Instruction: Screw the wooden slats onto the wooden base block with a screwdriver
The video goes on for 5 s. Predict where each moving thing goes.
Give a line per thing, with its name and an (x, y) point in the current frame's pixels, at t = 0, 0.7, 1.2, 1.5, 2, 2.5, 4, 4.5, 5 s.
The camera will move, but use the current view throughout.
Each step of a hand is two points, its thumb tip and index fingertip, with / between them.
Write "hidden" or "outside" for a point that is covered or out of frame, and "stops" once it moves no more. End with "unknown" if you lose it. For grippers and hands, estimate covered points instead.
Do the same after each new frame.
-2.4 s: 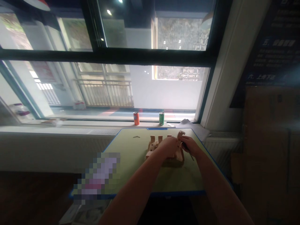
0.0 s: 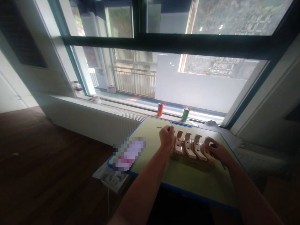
black-handled screwdriver: (217, 156) (219, 157) (219, 157) (221, 157) (222, 153) (219, 153) (222, 134) (235, 144) (220, 148)
small dark screws: (160, 128) (160, 128) hidden hidden hidden hidden (206, 122) (208, 126) (206, 127)
left hand: (171, 128)/(174, 132) (167, 134)/(169, 138) (168, 128)/(166, 127) unknown
right hand: (206, 147)/(205, 142) (207, 147)/(205, 143) (210, 148)/(208, 139) (215, 149)/(211, 139) (220, 149)/(215, 137) (218, 149)/(214, 141) (214, 132)/(212, 125) (224, 135)/(224, 131) (212, 146)/(210, 143)

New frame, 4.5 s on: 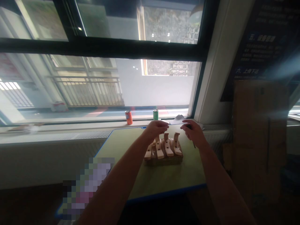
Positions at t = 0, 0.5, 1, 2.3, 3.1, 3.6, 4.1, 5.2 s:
black-handled screwdriver: (191, 134) (184, 139) (182, 141) (184, 133) (178, 128) (177, 131) stops
left hand: (170, 130)/(170, 126) (171, 125)/(173, 124) (176, 147)/(175, 144) (180, 147)/(175, 143) (179, 148)/(175, 144) (179, 148)/(174, 144) (180, 148)/(175, 145) (183, 134)/(177, 133)
right hand: (182, 128)/(182, 125) (178, 141)/(177, 138) (176, 142)/(174, 140) (180, 132)/(175, 126) (178, 128)/(177, 128) (176, 130)/(175, 130) (175, 131)/(174, 131) (172, 124)/(181, 125)

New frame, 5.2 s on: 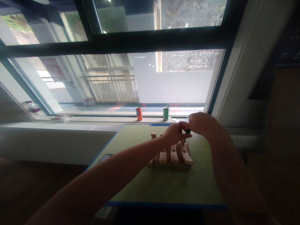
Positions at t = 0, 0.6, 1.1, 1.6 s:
right hand: (180, 123)/(192, 125) (187, 125)/(191, 126) (182, 127)/(183, 124) (183, 128)/(184, 127)

